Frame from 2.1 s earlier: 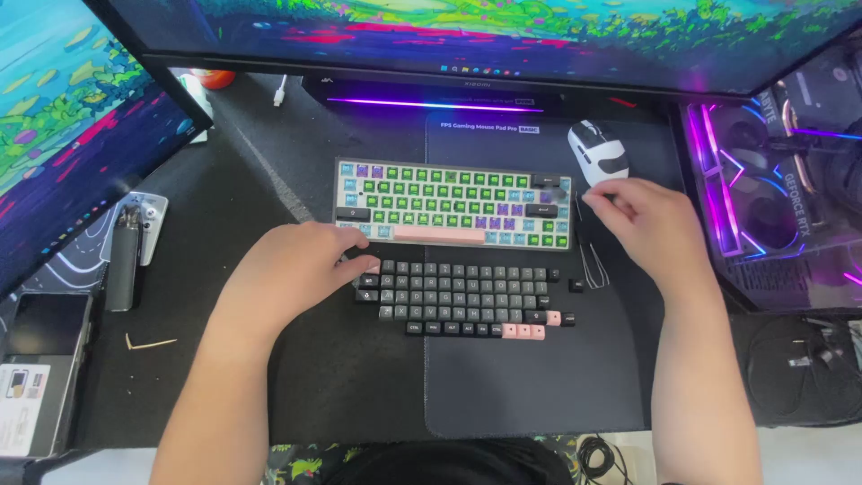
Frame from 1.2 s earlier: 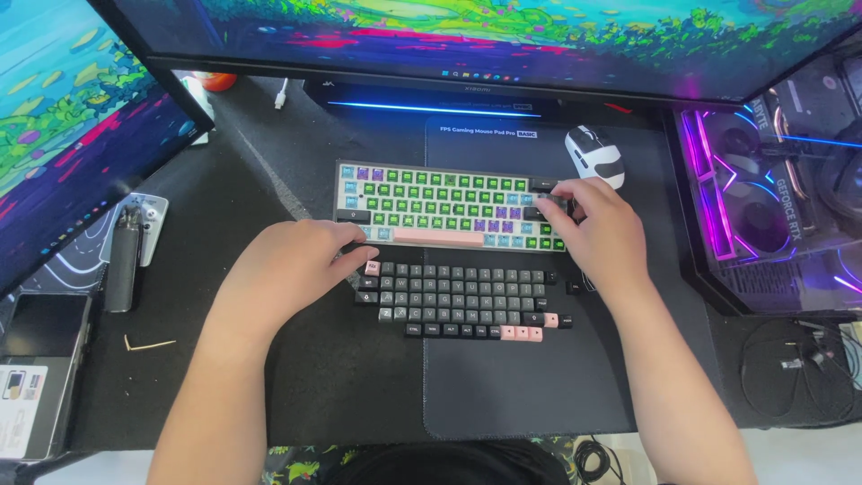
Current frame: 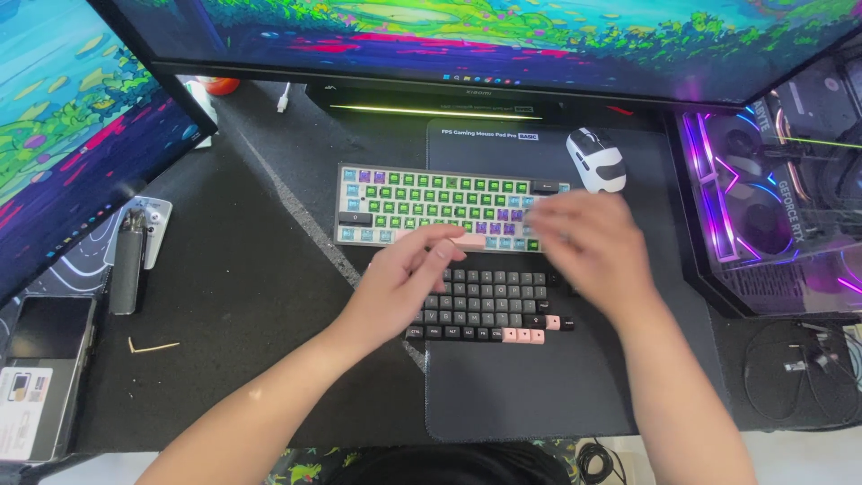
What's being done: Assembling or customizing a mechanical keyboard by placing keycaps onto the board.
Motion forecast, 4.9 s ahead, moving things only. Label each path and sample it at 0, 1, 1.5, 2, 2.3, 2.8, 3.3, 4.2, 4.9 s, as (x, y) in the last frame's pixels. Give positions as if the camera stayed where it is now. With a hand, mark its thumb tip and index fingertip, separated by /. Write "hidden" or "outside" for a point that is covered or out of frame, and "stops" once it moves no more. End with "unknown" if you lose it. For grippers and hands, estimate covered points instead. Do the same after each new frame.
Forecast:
dark gray wide keycap: (531, 217) (545, 202) stops
small black keycap: (568, 323) (568, 323) (568, 323) (568, 323) (569, 322) (573, 240) (566, 234) stops
left hand: (447, 245)/(465, 234) (460, 281)/(467, 250) (457, 283)/(458, 254) (445, 270)/(441, 241) (433, 253)/(427, 229) (425, 253)/(427, 227) (427, 258)/(429, 232) (413, 245)/(411, 220) (333, 177)/(308, 138)
right hand: (535, 231)/(532, 223) (563, 225)/(552, 218) (578, 284)/(584, 275) (581, 303)/(580, 291) (574, 342)/(584, 327) (581, 257)/(573, 242) (579, 245)/(570, 229) (575, 237)/(566, 230) (571, 239)/(567, 237)

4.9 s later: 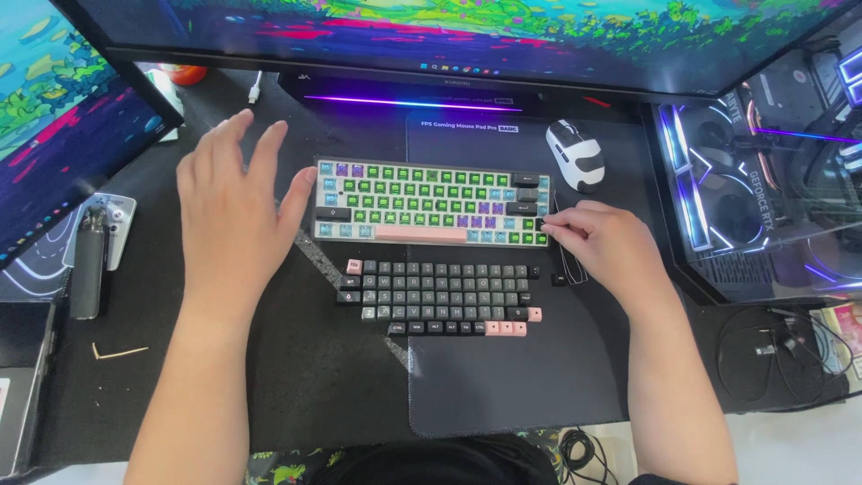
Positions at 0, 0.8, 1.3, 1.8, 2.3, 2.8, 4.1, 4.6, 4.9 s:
small black keycap: (558, 279) (559, 279) (557, 265) (554, 250) (551, 233) (524, 248) (545, 192) stops
left hand: (305, 169)/(277, 128) (278, 161)/(240, 122) (276, 161)/(236, 120) (282, 165)/(247, 129) (283, 169)/(243, 120) (439, 257)/(455, 230) (399, 226)/(410, 187) (314, 169)/(328, 140) (312, 168)/(321, 140)
right hand: (550, 231)/(546, 229) (565, 290)/(561, 283) (556, 280)/(552, 276) (548, 278)/(548, 272) (554, 249)/(557, 240) (531, 260)/(505, 250) (551, 200)/(550, 189) stops

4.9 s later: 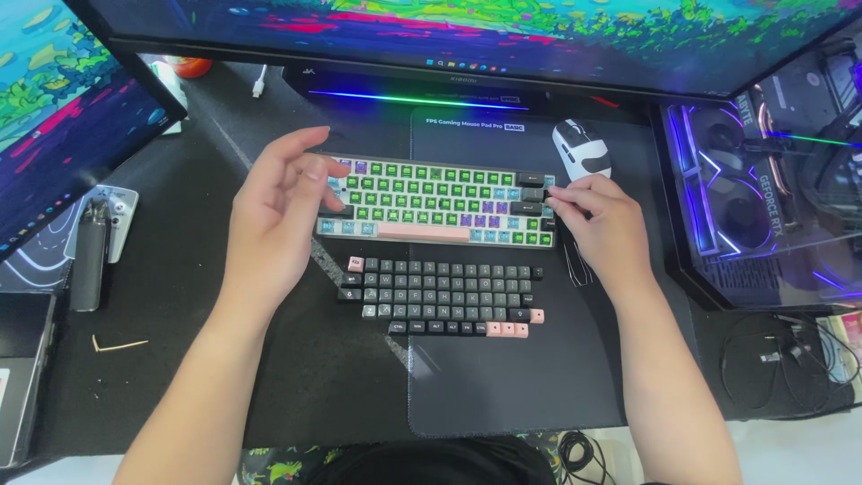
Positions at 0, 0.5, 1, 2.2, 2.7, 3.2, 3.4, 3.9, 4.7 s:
small black keycap: (527, 299) (527, 299) (527, 298) (548, 210) stops
small black keycap: (537, 273) (537, 273) (537, 273) (537, 273) (537, 273) (537, 273) (537, 273) (538, 273) (552, 180)
left hand: (316, 165)/(325, 136) (313, 164)/(320, 131) (314, 164)/(320, 134) (303, 160)/(293, 119) (291, 156)/(280, 115) (294, 143)/(271, 107) (296, 153)/(275, 120) (276, 153)/(260, 121) (257, 149)/(258, 103)
right hand: (551, 202)/(550, 189) (558, 276)/(547, 263) (532, 297)/(571, 302) (558, 219)/(556, 211) (553, 220)/(551, 214) (568, 244)/(556, 232) (561, 275)/(549, 255) (551, 282)/(541, 269) (558, 186)/(557, 176)

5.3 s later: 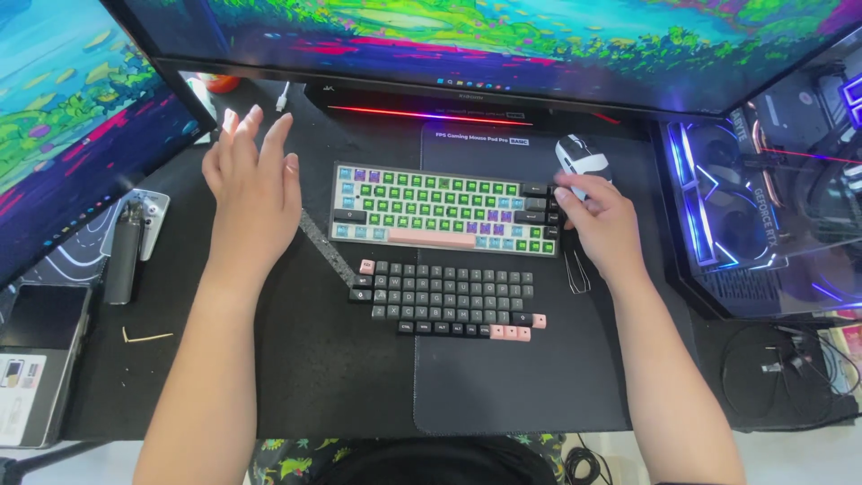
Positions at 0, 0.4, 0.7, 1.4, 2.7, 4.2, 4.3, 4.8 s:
pink arrow keycap: (539, 321) (539, 321) (540, 321) (535, 232) stops
black shift keycap: (521, 319) (521, 319) (521, 319) (521, 319) (521, 319) (522, 318) (523, 319) (546, 299)
left hand: (292, 160)/(293, 120) (312, 180)/(316, 154) (312, 187)/(315, 164) (311, 196)/(312, 176) (315, 204)/(314, 184) (322, 213)/(318, 186) stops
right hand: (560, 193)/(558, 179) (564, 288)/(560, 278) (548, 335)/(566, 314) (543, 243)/(536, 231) (548, 249)/(540, 241) (541, 322)/(551, 319) (540, 320)/(548, 315) (549, 307)/(547, 306)

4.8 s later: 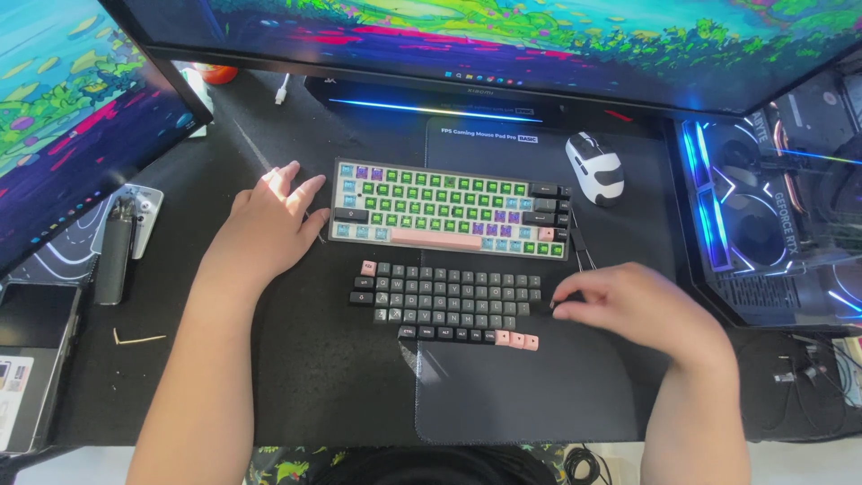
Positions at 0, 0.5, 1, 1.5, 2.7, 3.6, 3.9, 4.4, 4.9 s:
black shift keycap: (555, 304) (530, 234) stops
pink arrow keycap: (531, 342) (531, 342) (531, 342) (531, 342) (555, 249) stops
pink arrow keycap: (517, 341) (517, 341) (517, 341) (517, 341) (517, 341) (517, 341) (518, 341) (545, 260) (542, 249)
right hand: (559, 313)/(556, 311) (545, 246)/(541, 231) (542, 245)/(534, 240) (540, 266)/(529, 240) (565, 256)/(559, 249) (559, 271)/(554, 252) (524, 347)/(523, 337) (555, 270)/(546, 257) (551, 256)/(543, 247)

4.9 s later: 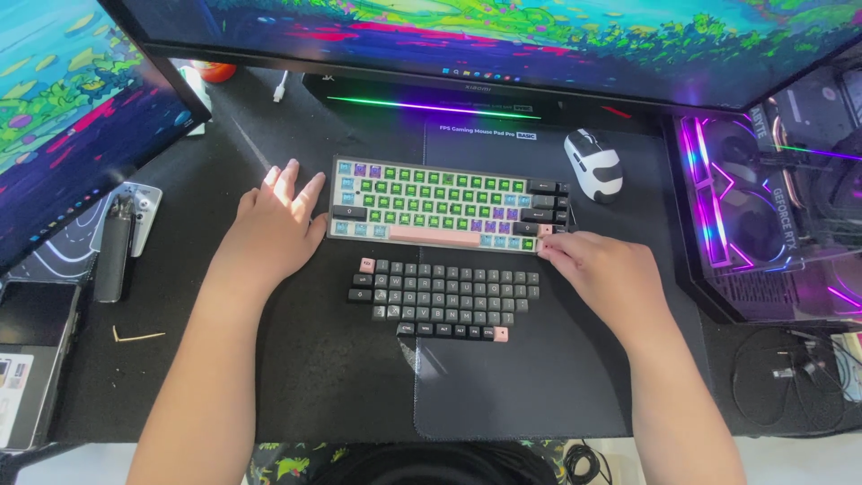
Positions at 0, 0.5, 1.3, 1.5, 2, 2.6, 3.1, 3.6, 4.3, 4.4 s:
pink arrow keycap: (501, 334) (501, 334) (501, 338) (506, 320) (527, 243) stops
left hand: (324, 218)/(318, 177) (322, 218)/(318, 180) (324, 218)/(319, 180) (323, 217)/(318, 179) (323, 217)/(318, 178) (315, 199)/(302, 178) (349, 305)/(340, 285) (353, 310)/(342, 291) (358, 302)/(350, 291) (359, 298)/(348, 291)
right hand: (550, 252)/(542, 243) (548, 278)/(542, 252) (510, 341)/(499, 340) (516, 327)/(502, 318) (536, 251)/(526, 236) (532, 260)/(525, 251) (537, 249)/(531, 236) stops

